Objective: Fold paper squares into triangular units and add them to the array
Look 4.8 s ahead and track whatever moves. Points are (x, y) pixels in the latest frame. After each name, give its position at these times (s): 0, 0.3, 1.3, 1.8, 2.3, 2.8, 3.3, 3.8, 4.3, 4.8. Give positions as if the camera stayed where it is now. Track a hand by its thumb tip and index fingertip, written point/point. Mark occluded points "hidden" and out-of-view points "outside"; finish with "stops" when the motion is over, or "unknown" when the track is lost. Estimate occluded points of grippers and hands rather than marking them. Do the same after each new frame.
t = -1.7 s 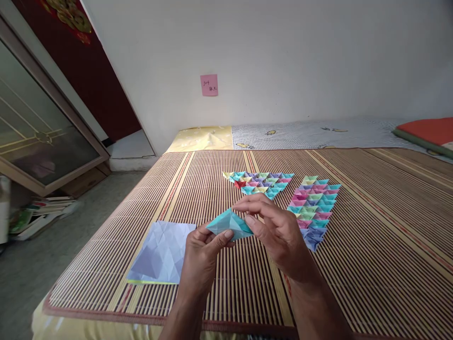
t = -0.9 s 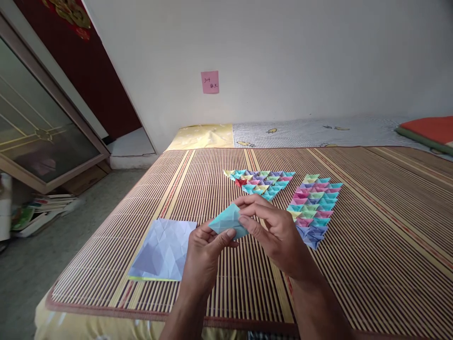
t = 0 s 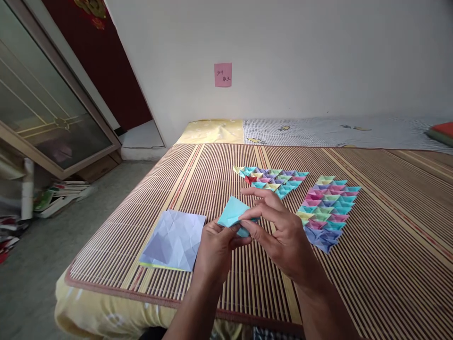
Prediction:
turquoise folded origami paper: (235, 215) (241, 219) (243, 220) (240, 219) (247, 220) (233, 220) (236, 219) (241, 221) (237, 222) (228, 217)
left hand: (249, 220)/(244, 220) (252, 224)/(253, 225) (253, 226)/(254, 230) (250, 222)/(249, 225) (237, 219)/(247, 228) (243, 219)/(241, 222) (242, 220)/(240, 227) (247, 221)/(247, 230) (243, 220)/(240, 222) (236, 216)/(228, 220)
right hand: (245, 218)/(241, 223) (253, 211)/(251, 217) (253, 217)/(253, 222) (259, 226)/(248, 232) (265, 226)/(254, 232) (261, 215)/(250, 210) (247, 217)/(251, 227) (245, 221)/(255, 229) (245, 212)/(254, 225) (231, 224)/(242, 237)

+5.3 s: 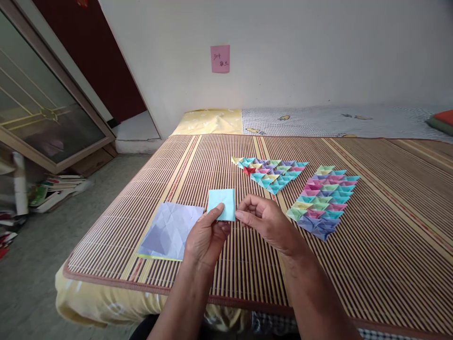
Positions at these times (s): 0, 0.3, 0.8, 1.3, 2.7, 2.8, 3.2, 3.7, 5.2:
turquoise folded origami paper: (222, 205) (220, 203) (219, 202) (218, 204) (229, 208) (229, 208) (231, 206) (243, 205) (241, 202)
left hand: (225, 204)/(221, 205) (221, 204)/(221, 203) (226, 201)/(222, 202) (227, 201)/(223, 204) (235, 208)/(236, 210) (235, 208)/(235, 208) (239, 208)/(242, 211) (240, 207)/(243, 207) (236, 208)/(232, 215)
right hand: (234, 214)/(239, 216) (232, 221)/(233, 226) (232, 212)/(236, 220) (233, 217)/(237, 223) (238, 205)/(239, 212) (240, 205)/(239, 212) (243, 205)/(241, 214) (241, 202)/(245, 212) (241, 200)/(244, 211)

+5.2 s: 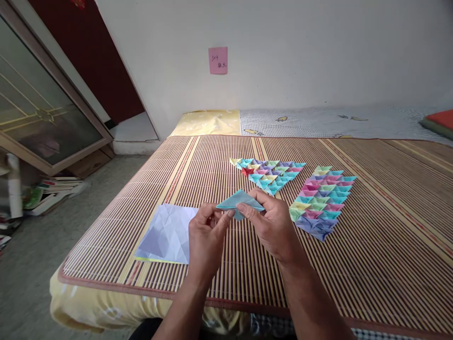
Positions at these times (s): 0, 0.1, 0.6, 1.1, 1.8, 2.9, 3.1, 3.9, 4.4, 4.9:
turquoise folded origami paper: (240, 203) (240, 203) (232, 208) (221, 200) (228, 203) (229, 210) stops
left hand: (235, 210)/(231, 217) (235, 210)/(231, 215) (232, 213)/(227, 208) (219, 210)/(213, 204) (224, 209)/(225, 212) (229, 211)/(223, 219) (228, 211)/(222, 219) (225, 207)/(223, 213) stops
right hand: (239, 202)/(242, 213) (241, 201)/(242, 211) (234, 207)/(229, 211) (239, 203)/(228, 203) (234, 205)/(235, 210) (232, 205)/(234, 213) (232, 206)/(235, 214) (231, 207)/(235, 217) (232, 207)/(237, 218) (229, 207)/(235, 214)

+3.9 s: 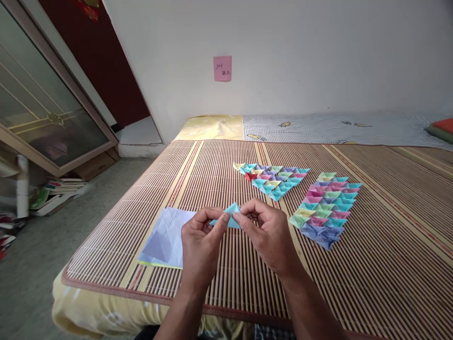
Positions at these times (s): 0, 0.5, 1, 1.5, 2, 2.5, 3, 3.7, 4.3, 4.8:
turquoise folded origami paper: (232, 216) (234, 217) (233, 218) (236, 222) (238, 221) (237, 232) (230, 214) (233, 221) (242, 219) (245, 217)
left hand: (229, 213)/(228, 218) (230, 213)/(228, 218) (230, 214)/(227, 221) (237, 216)/(226, 215) (237, 214)/(234, 231) (252, 231)/(242, 242) (235, 215)/(234, 215) (245, 222)/(240, 230) (251, 223)/(250, 234) (237, 216)/(254, 234)
right hand: (236, 213)/(240, 222) (237, 213)/(242, 224) (234, 213)/(240, 219) (236, 210)/(239, 221) (238, 208)/(242, 219) (233, 223)/(237, 229) (232, 216)/(235, 221) (241, 210)/(239, 215) (245, 206)/(247, 219) (247, 205)/(250, 217)

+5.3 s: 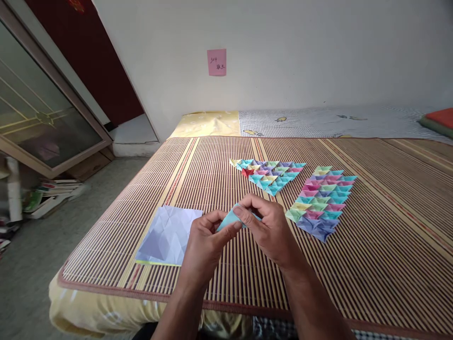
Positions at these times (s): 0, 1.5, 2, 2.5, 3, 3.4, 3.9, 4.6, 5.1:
turquoise folded origami paper: (231, 219) (230, 210) (224, 203) (222, 207) (222, 201) (228, 206) (226, 220) (236, 229) (225, 210)
left hand: (243, 221)/(237, 229) (224, 208)/(225, 218) (222, 207)/(221, 211) (226, 207)/(224, 200) (218, 206)/(218, 201) (219, 209)/(220, 207) (227, 213)/(223, 211) (232, 210)/(229, 229) (217, 207)/(215, 219)
right hand: (235, 207)/(239, 220) (228, 214)/(243, 232) (239, 208)/(243, 219) (245, 204)/(236, 206) (241, 207)/(230, 207) (232, 209)/(236, 216) (225, 222)/(241, 234) (233, 208)/(242, 221) (222, 219)/(231, 236)

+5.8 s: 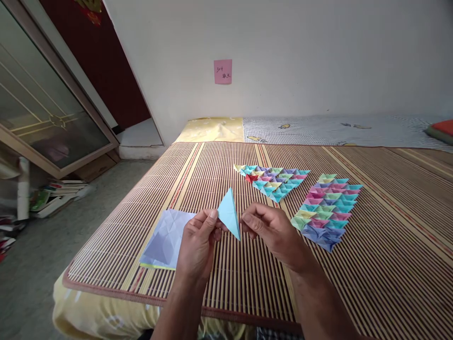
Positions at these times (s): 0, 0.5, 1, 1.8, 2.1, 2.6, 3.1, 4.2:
turquoise folded origami paper: (229, 213) (236, 216) (240, 215) (228, 219) (234, 213) (236, 219) (239, 222) (239, 227)
left hand: (224, 209)/(221, 222) (228, 211)/(227, 224) (241, 218)/(224, 204) (225, 215)/(223, 216) (234, 218)/(227, 202) (242, 219)/(246, 225) (241, 215)/(252, 223) (242, 219)/(246, 238)
right hand: (240, 217)/(245, 231) (242, 217)/(243, 222) (240, 212)/(238, 214) (241, 214)/(235, 210) (241, 210)/(243, 213) (242, 208)/(240, 215) (246, 208)/(241, 215) (242, 213)/(238, 223)

